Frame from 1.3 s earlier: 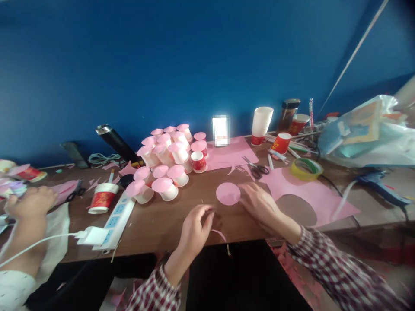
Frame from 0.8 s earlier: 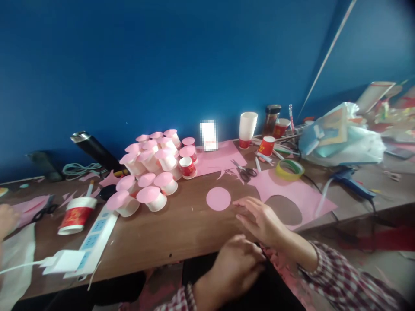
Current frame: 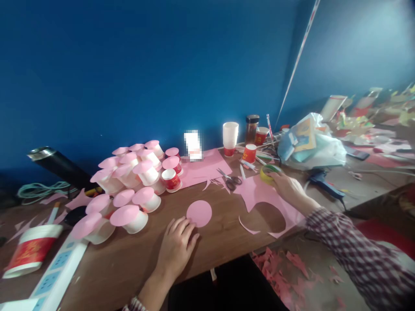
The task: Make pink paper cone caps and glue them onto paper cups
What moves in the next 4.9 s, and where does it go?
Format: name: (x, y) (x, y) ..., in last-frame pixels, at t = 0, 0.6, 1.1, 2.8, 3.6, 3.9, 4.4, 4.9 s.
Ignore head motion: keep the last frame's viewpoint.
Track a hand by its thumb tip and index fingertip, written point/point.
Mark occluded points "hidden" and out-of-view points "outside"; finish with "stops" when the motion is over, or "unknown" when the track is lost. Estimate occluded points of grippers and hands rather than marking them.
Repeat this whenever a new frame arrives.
white and blue glue stick: (248, 165) (248, 165) (246, 161) (246, 229) (221, 222) (223, 220) (233, 195) (237, 179)
small clear glue stick cap: hidden hidden hidden (156, 255) (208, 231) (210, 228) (222, 201) hidden
left hand: (196, 234)/(197, 224) (190, 234)/(191, 223) (190, 234)/(191, 225) (164, 256)/(167, 244) (208, 232)/(207, 224) (212, 230)/(211, 223) (202, 230)/(201, 218) (199, 238)/(201, 228)
right hand: (272, 182)/(267, 174) (250, 165)/(251, 164) (251, 162)/(253, 162) (251, 227)/(252, 244) (215, 233)/(216, 229) (215, 229)/(215, 226) (225, 203)/(228, 200) unknown

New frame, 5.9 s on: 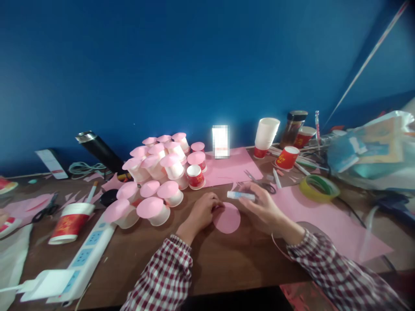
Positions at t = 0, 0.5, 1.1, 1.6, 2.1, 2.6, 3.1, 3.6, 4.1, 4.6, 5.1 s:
pink paper circle: (227, 218) (225, 211) stops
white and blue glue stick: (241, 196) (233, 205) (230, 211) (230, 212) (230, 211) (232, 209) (230, 210) (231, 208) (229, 212) (225, 215) (224, 215)
right hand: (241, 196)/(240, 192) (231, 207)/(231, 204) (227, 214)/(228, 210) (226, 218)/(229, 215) (226, 218)/(231, 216) (230, 210)/(228, 207) (226, 215)/(226, 213) (230, 209)/(229, 207) (227, 213)/(227, 216) (224, 218)/(225, 220) (223, 218)/(221, 215)

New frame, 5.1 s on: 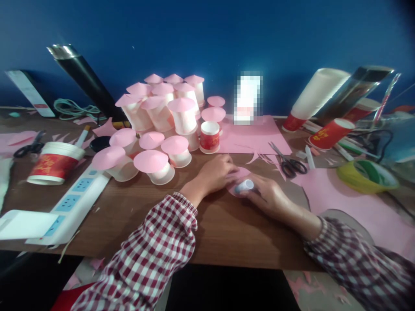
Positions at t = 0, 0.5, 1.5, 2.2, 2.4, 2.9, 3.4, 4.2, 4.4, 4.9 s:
white and blue glue stick: (244, 187) (251, 182) (251, 182) (266, 167) (272, 157) (305, 147) (315, 148) (304, 154) stops
left hand: (242, 177)/(239, 174) (240, 178)/(239, 173) (239, 179)/(239, 173) (240, 179)/(240, 172) (239, 178)/(241, 169) (238, 180)/(235, 165) (237, 178)/(237, 165) (236, 174)/(236, 168) (234, 170)/(234, 165) (233, 174)/(234, 165)
right hand: (242, 190)/(239, 186) (248, 186)/(250, 189) (247, 186)/(249, 188) (265, 167)/(261, 165) (270, 161)/(273, 151) (305, 152)/(305, 145) (319, 153)/(320, 148) (308, 156)/(309, 152) (294, 156)/(293, 152) (250, 181)/(251, 172)

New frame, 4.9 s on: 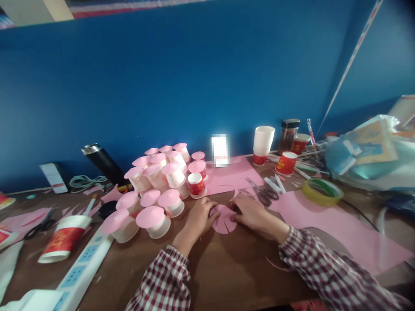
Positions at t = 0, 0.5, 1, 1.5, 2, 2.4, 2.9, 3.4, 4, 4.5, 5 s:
pink paper circle: (224, 219) (225, 219) (226, 219) (230, 198) (231, 197) (227, 193) (227, 191) stops
left hand: (219, 213)/(219, 204) (221, 216)/(219, 204) (221, 216)/(221, 208) (227, 198)/(224, 195) (226, 199)/(224, 199) (222, 194)/(221, 196) (224, 196)/(223, 199) (225, 196)/(223, 199) (227, 196)/(225, 196) (229, 196)/(227, 197) (230, 199)/(228, 196)
right hand: (234, 217)/(233, 208) (233, 216)/(231, 206) (234, 216)/(232, 207) (237, 193)/(238, 196) (238, 188)/(239, 192) (235, 190)/(240, 197) (235, 190)/(241, 198) (233, 194)/(236, 198) (233, 193)/(236, 195) stops

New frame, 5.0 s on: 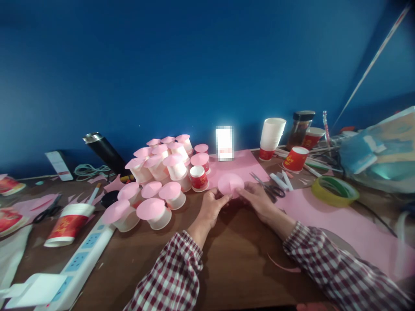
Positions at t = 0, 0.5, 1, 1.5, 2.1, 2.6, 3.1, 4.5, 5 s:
left hand: (233, 194)/(231, 192) (233, 194)/(230, 189) (233, 193)/(229, 185) (231, 193)/(225, 181) (232, 195)/(228, 183) (230, 193)/(222, 180) (231, 192)/(222, 180) (224, 187)/(216, 178) (223, 186)/(223, 181)
right hand: (237, 188)/(239, 190) (234, 192)/(234, 185) (233, 195)/(234, 184) (234, 197)/(232, 184) (235, 195)/(233, 183) (233, 199)/(231, 183) (232, 197)/(231, 184) (231, 201)/(231, 181) (234, 195)/(232, 186)

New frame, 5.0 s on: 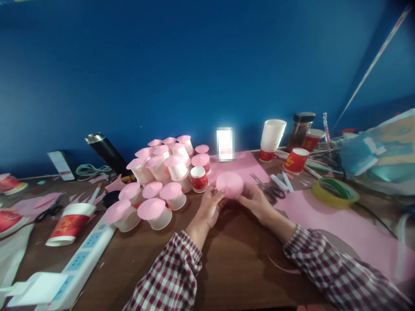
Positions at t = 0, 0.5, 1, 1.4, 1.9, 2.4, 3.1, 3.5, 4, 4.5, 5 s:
pink paper circle: (230, 185) (232, 202) (232, 205) (232, 207) (232, 202) (234, 203) (234, 205) (234, 205) (234, 205) (233, 205) (230, 201)
left hand: (224, 187)/(223, 182) (232, 196)/(227, 187) (230, 193)/(224, 184) (233, 195)/(229, 188) (233, 196)/(230, 191) (233, 198)/(231, 190) (234, 198)/(233, 189) (234, 199)/(232, 189) (234, 198)/(232, 190) (234, 197)/(235, 195) (230, 194)/(229, 193)
right hand: (235, 195)/(233, 187) (239, 192)/(235, 188) (235, 193)/(235, 186) (234, 196)/(233, 187) (237, 192)/(237, 185) (236, 194)/(236, 187) (236, 193)/(237, 186) (236, 192)/(238, 186) (236, 192)/(238, 186) (237, 192)/(238, 187) (243, 185)/(243, 179)

